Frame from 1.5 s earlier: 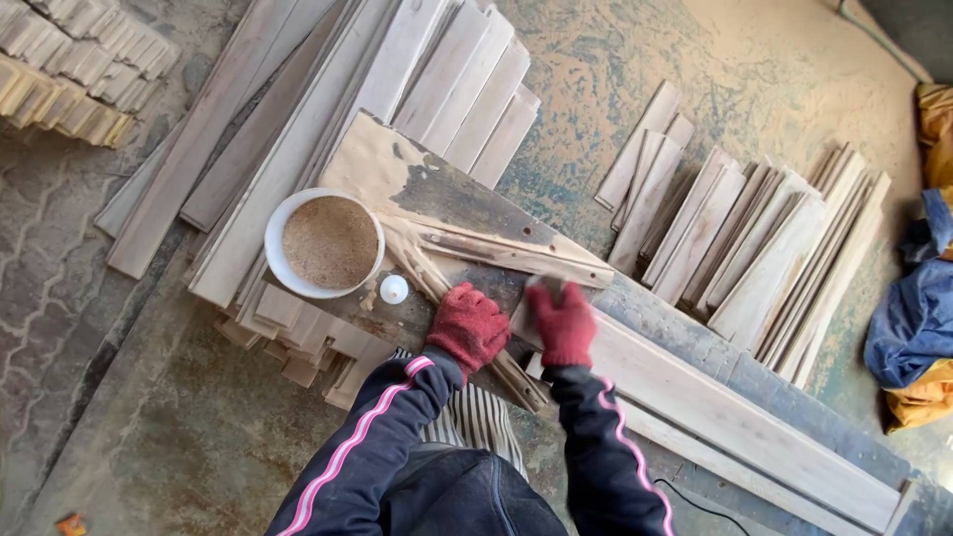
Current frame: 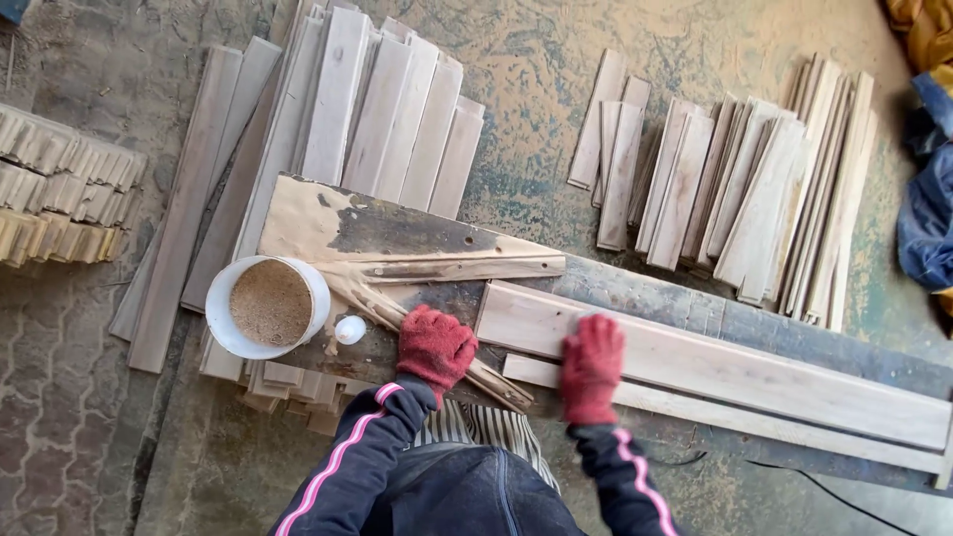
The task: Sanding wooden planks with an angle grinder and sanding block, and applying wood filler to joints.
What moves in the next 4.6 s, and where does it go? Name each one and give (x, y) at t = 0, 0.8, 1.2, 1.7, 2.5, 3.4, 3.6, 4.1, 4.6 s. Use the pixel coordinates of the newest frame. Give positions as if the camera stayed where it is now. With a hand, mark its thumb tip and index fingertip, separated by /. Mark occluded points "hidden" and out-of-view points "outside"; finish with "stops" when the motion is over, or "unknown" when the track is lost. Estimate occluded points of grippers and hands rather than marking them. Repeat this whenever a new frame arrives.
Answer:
folded grey sandpaper pad: hidden hidden (495, 316) (494, 320) (499, 286) (494, 314) (496, 278) (500, 295) (511, 310)
right hand: (559, 333)/(568, 317) (474, 348)/(477, 317) (476, 350)/(472, 328) (542, 325)/(504, 305) (498, 310)/(500, 298) (499, 327)/(496, 316) (500, 298)/(497, 285) (508, 312)/(501, 295) (517, 327)/(508, 309)

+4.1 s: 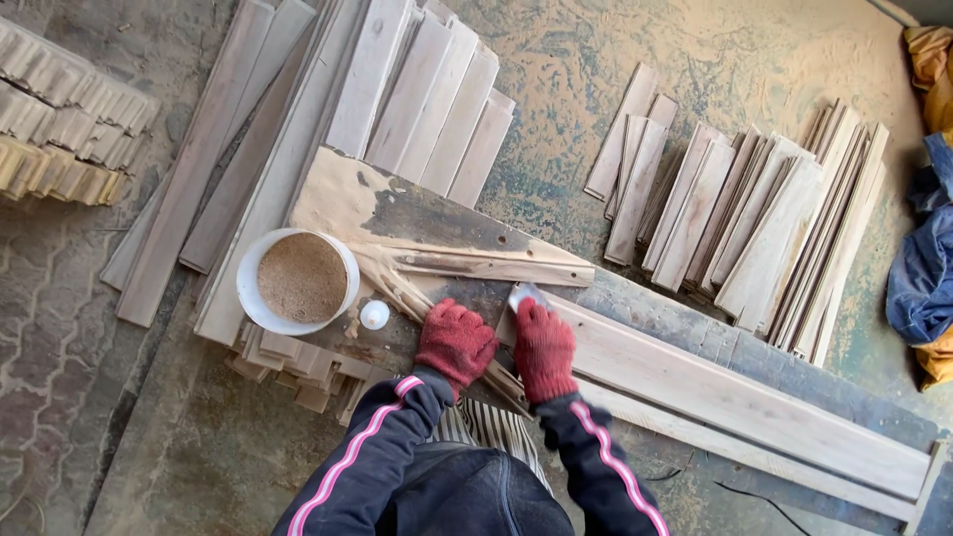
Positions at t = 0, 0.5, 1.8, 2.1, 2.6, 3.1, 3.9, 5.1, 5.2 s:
folded grey sandpaper pad: (527, 299) (536, 315) (509, 315) (505, 329) (529, 341) (519, 311) (643, 338) (522, 299) (522, 302)
right hand: (532, 316)/(528, 299) (540, 333)/(533, 314) (495, 336)/(511, 316) (497, 341)/(508, 329) (528, 361)/(532, 345) (509, 325)/(520, 316) (624, 342)/(628, 344) (510, 320)/(523, 302) (504, 326)/(519, 306)

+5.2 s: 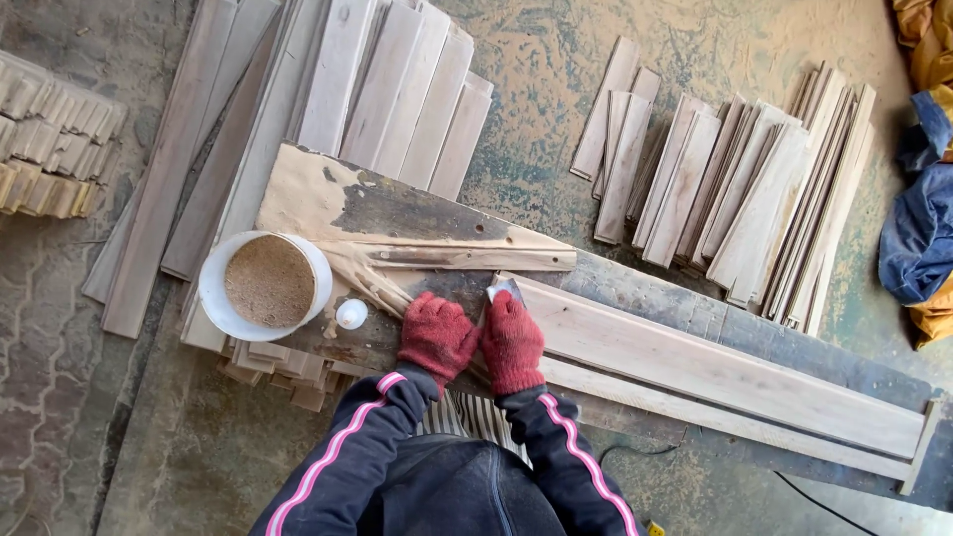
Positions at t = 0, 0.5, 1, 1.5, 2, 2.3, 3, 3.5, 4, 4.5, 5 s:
folded grey sandpaper pad: (505, 292) (594, 311) (590, 301) (517, 284) (489, 290) (628, 326) (493, 291) (488, 299) (503, 324) (492, 321) (544, 334)
right hand: (489, 318)/(502, 297) (572, 318)/(582, 312) (575, 313)/(582, 305) (510, 306)/(517, 289) (486, 307)/(493, 297) (601, 329)/(608, 324) (491, 316)/(498, 296) (493, 321)/(495, 301) (503, 344)/(506, 326) (492, 345)/(496, 327) (536, 351)/(537, 343)

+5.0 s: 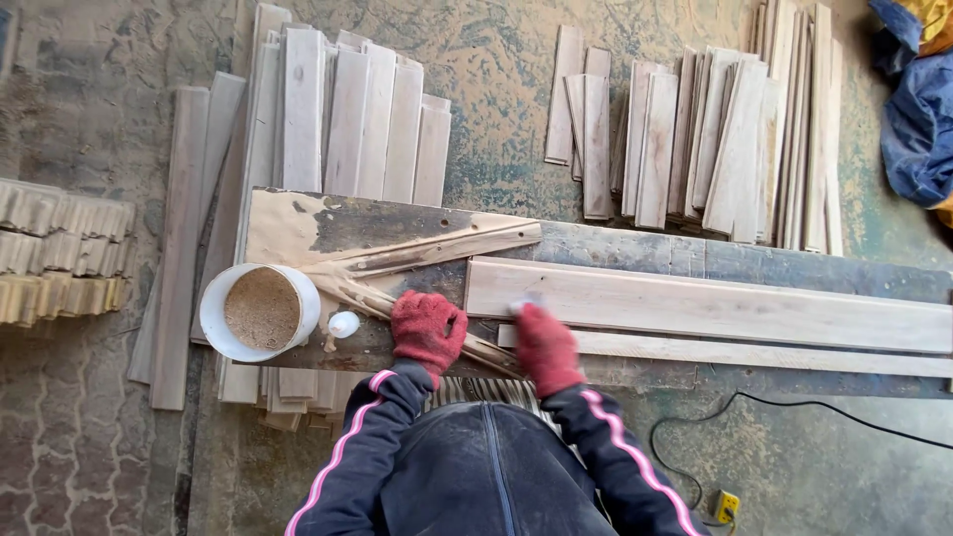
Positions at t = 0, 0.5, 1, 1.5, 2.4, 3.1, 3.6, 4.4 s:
folded grey sandpaper pad: (526, 305) (637, 299) (568, 277) (557, 297) (535, 299) (488, 300) (411, 254) (315, 253)
left hand: (463, 313)/(454, 320) (467, 312)/(461, 292) (466, 312)/(463, 290) (467, 312)/(463, 292) (465, 313)/(462, 299) (416, 357)/(410, 345) (402, 352)/(383, 344) (389, 364)/(374, 351)
right hand: (521, 323)/(521, 315) (624, 315)/(625, 303) (571, 299)/(566, 287) (562, 314)/(559, 309) (535, 311)/(535, 308) (493, 315)/(502, 300) (413, 258)/(409, 247) (322, 243)/(306, 251)

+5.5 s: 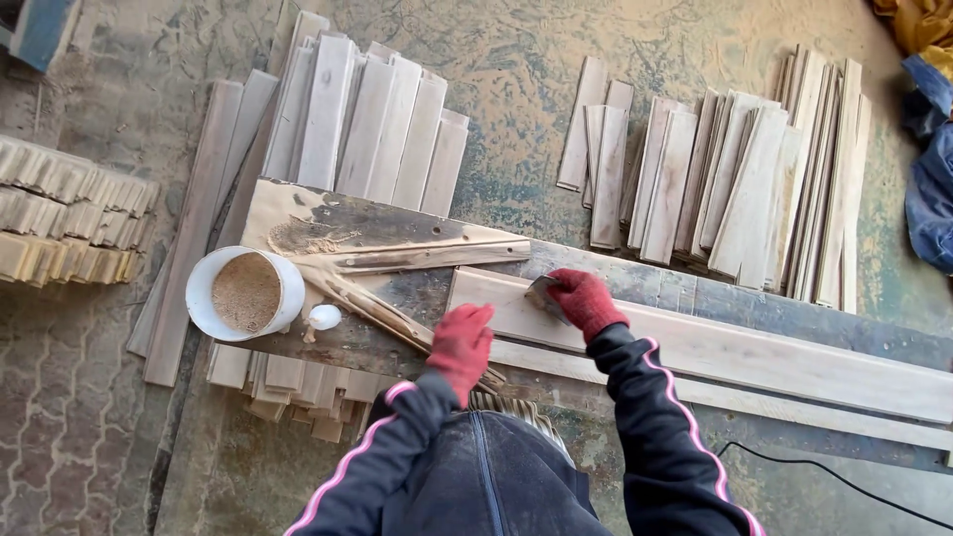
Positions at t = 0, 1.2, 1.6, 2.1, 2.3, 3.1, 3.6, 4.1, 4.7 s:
right hand: (549, 290)/(546, 278) (550, 315)/(530, 297) (551, 312)/(529, 298) (553, 313)/(532, 297) (560, 306)/(547, 291) (546, 313)/(529, 299) (548, 314)/(530, 300) (540, 306)/(527, 296) (551, 315)/(533, 299)

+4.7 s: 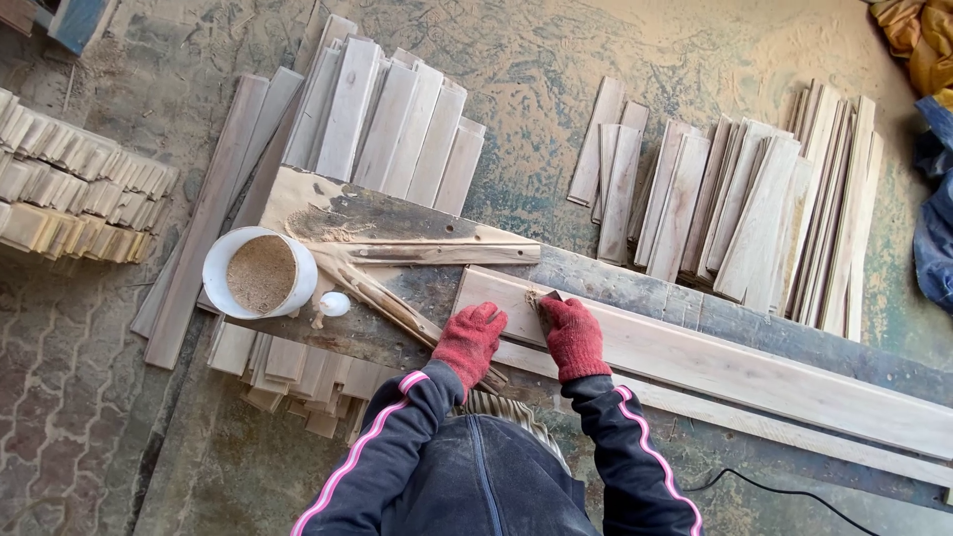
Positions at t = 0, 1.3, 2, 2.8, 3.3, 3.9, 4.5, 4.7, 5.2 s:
small white glue bottle: (334, 304) (334, 304) (334, 304) (330, 303) (439, 310) (493, 305) stops
left hand: (493, 341)/(505, 320) (492, 349)/(500, 326) (365, 307)/(309, 310) (358, 298)/(318, 295) (455, 319)/(438, 292) (490, 317)/(486, 298) (494, 311)/(492, 296) stops

